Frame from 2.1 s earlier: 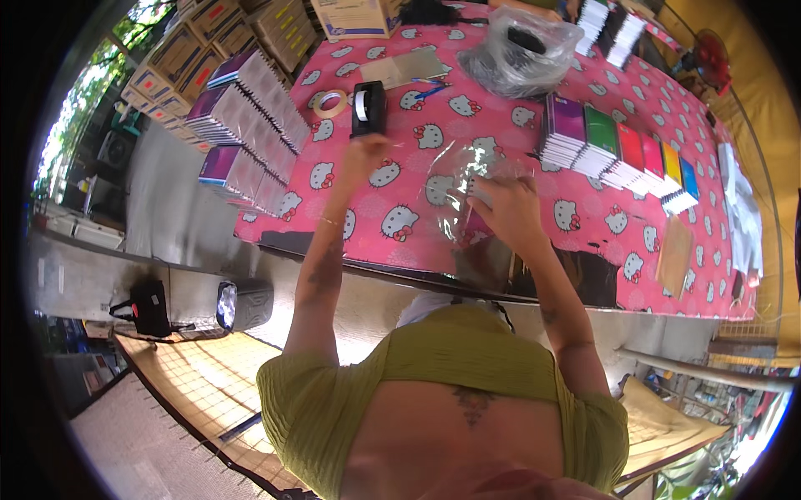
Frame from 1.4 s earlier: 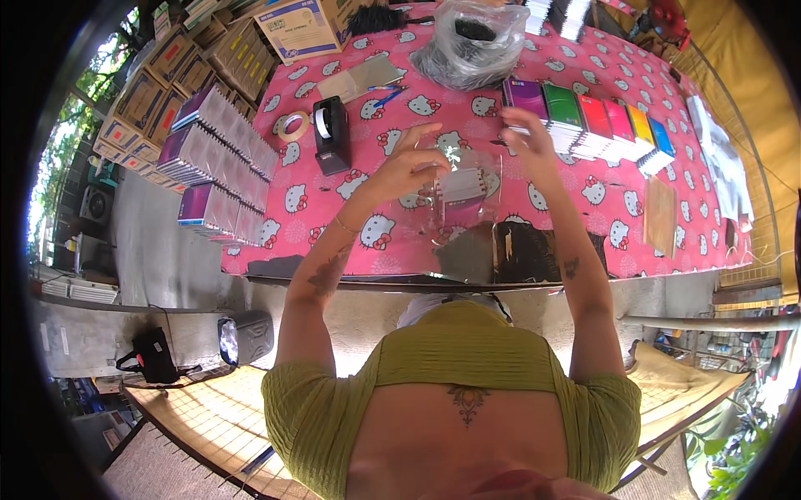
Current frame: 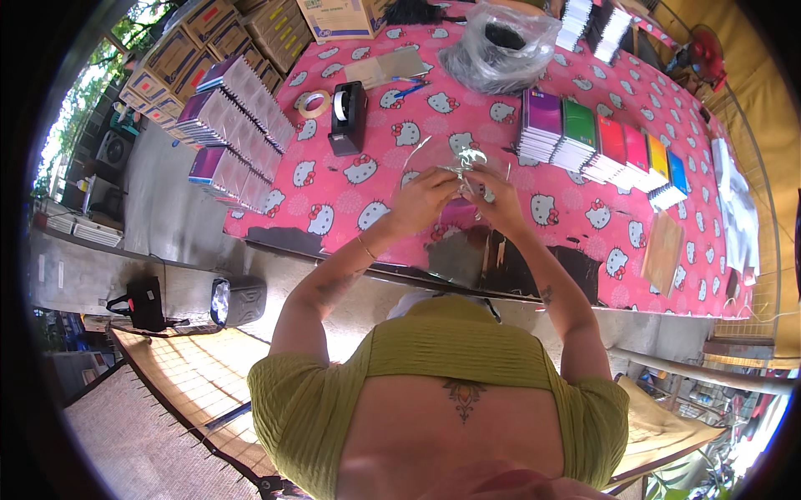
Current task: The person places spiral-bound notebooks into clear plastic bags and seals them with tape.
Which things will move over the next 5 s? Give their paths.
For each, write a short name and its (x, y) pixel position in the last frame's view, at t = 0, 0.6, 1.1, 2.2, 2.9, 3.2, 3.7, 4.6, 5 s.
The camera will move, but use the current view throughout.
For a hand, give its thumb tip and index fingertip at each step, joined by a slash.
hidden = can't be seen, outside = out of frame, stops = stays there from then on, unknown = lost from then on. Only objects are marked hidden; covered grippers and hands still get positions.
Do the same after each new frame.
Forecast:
plastic-wrapped notebook bundle with purple cover: (458, 200) (461, 195) (458, 191) (442, 186) (194, 156) stops
bundle of assorted-color spiral notebooks: hidden hidden hidden hidden hidden hidden (673, 170) (603, 241) (611, 237)
left hand: (459, 202)/(458, 185) (456, 175)/(456, 158) (334, 147)/(337, 146) (437, 214)/(427, 182) (178, 175)/(177, 188) (465, 179)/(458, 149) (654, 178)/(665, 164) (571, 162)/(584, 147) (603, 233)/(609, 212)
right hand: (468, 197)/(469, 168) (468, 184)/(470, 161) (466, 183)/(469, 162) (453, 204)/(464, 172) (474, 209)/(472, 199) (563, 200)/(577, 185) (668, 195)/(674, 183) (607, 223)/(603, 207) (638, 203)/(647, 183)

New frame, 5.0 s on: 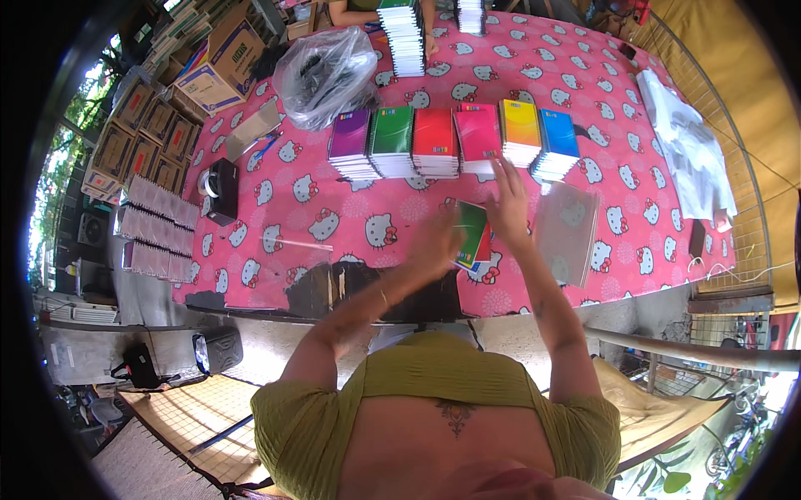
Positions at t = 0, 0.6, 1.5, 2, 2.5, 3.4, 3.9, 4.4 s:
bundle of assorted-color spiral notebooks: (472, 237) (462, 251) (462, 240) (462, 240) (450, 246) (353, 264) (300, 252) (302, 257)
left hand: (455, 236)/(457, 211) (472, 211)/(451, 213) (424, 227)/(424, 209) (326, 135)/(314, 142) (446, 211)/(459, 197) (345, 291)/(328, 261) (303, 274)/(279, 233) (294, 278)/(281, 239)
right hand: (494, 188)/(494, 162) (493, 217)/(479, 208) (517, 225)/(518, 215) (484, 154)/(482, 133) (467, 259)/(472, 238) (361, 242)/(361, 228) (294, 276)/(311, 226) (302, 277)/(310, 239)

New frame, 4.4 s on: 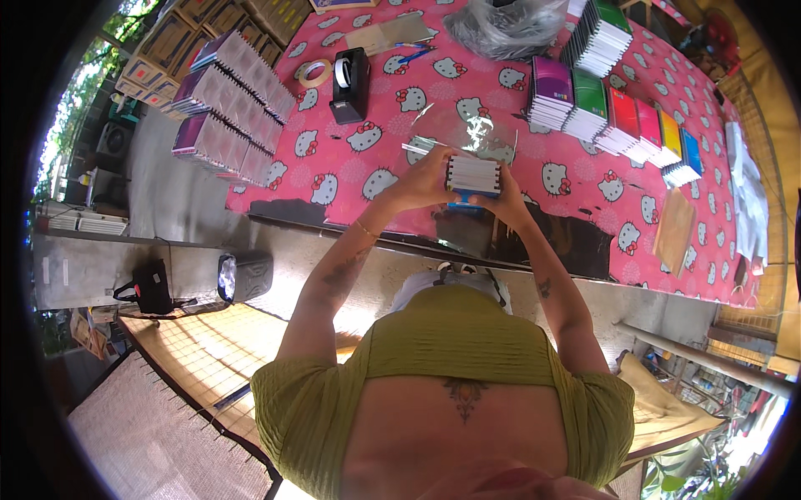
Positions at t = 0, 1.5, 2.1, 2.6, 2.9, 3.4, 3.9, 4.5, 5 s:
bundle of assorted-color spiral notebooks: (473, 179) (463, 161) stops
left hand: (459, 200)/(456, 151) (451, 136)/(427, 148) (430, 179)/(427, 169) (424, 159)/(422, 157) (445, 116)/(439, 116) (470, 122)/(471, 119) (467, 134)/(467, 133) (457, 160)/(465, 151) (457, 155)/(462, 145)
right hand: (466, 201)/(484, 163) (492, 167)/(495, 157) (493, 193)/(497, 175) (497, 183)/(501, 165) (438, 197)/(447, 168) (445, 196)/(448, 169) (449, 192)/(448, 168) (484, 173)/(487, 149) (476, 162)/(477, 153)

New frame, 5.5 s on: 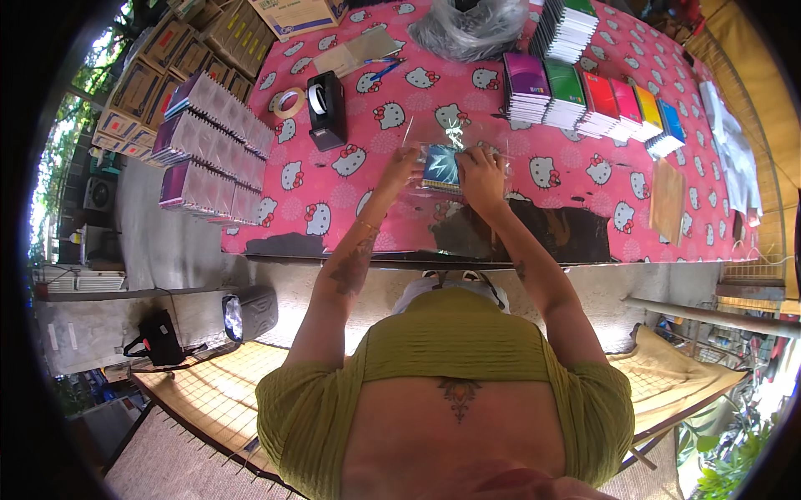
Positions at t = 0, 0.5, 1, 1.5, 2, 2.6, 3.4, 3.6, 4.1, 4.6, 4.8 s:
left hand: (416, 143)/(413, 151) (456, 162)/(460, 155) (453, 163)/(456, 159) (456, 170)/(457, 166) (444, 180)/(440, 158) (313, 143)/(315, 143) (451, 175)/(427, 179) (464, 192)/(453, 179) (396, 164)/(391, 150) (313, 127)/(313, 127) (313, 143)/(310, 143)
right hand: (461, 166)/(458, 156) (490, 165)/(502, 158) (483, 179)/(500, 163) (442, 202)/(451, 172) (470, 192)/(470, 169) (465, 194)/(463, 171) (459, 192)/(460, 168) (456, 156)/(459, 144) (475, 143)/(473, 128) (456, 165)/(454, 154) (448, 166)/(444, 152)

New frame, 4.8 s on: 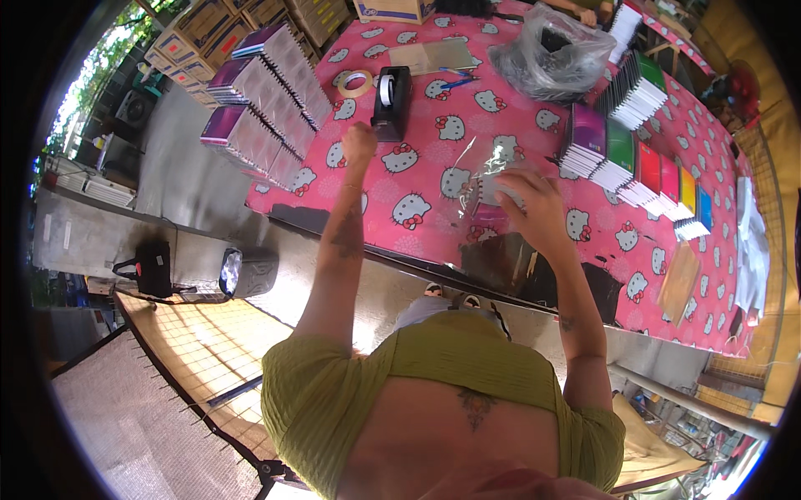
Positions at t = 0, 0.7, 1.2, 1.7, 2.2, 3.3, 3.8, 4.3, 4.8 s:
bundle of assorted-color spiral notebooks: (499, 197) (500, 198) (500, 199) (505, 198) (499, 199) (496, 200) (496, 197) (500, 203) (514, 207)
clear plastic wrapping sheet: (497, 194) (498, 193) (498, 193) (502, 191) (499, 188) (493, 196) (492, 192) (496, 202) (512, 199)
left hand: (376, 127)/(372, 127) (481, 175)/(487, 171) (509, 175)/(507, 131) (495, 199)/(500, 179) (502, 177)/(494, 173) (433, 134)/(433, 130) (500, 173)/(491, 173) (516, 212)/(513, 173) (493, 202)/(487, 177)
right hand: (505, 195)/(506, 181) (515, 199)/(527, 171) (511, 205)/(510, 181) (509, 203)/(509, 183) (507, 191)/(516, 165) (509, 188)/(520, 171) (508, 184)/(518, 167) (504, 220)/(488, 217) (506, 221)/(520, 192)

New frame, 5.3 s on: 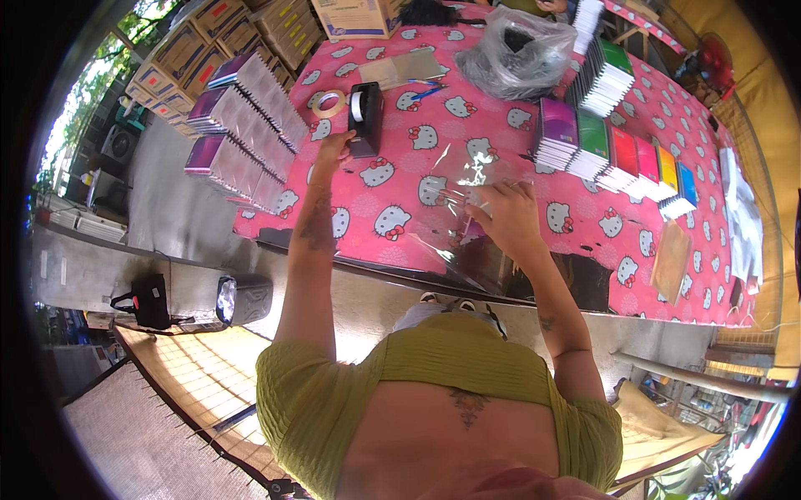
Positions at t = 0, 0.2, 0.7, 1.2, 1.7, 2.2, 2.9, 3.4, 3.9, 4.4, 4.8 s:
left hand: (349, 133)/(349, 132) (353, 142)/(356, 142) (348, 148)/(350, 148) (445, 182)/(454, 169) (478, 193)/(486, 189) (502, 186)/(495, 142) (483, 223)/(483, 207) (483, 197)/(478, 181) (360, 127)/(359, 131) (358, 127)/(355, 130) (484, 188)/(474, 181)
right hand: (473, 209)/(477, 192) (475, 214)/(478, 198) (471, 217)/(477, 195) (470, 212)/(476, 192) (499, 237)/(504, 208) (492, 228)/(490, 205) (492, 218)/(497, 188) (491, 206)/(495, 182) stops

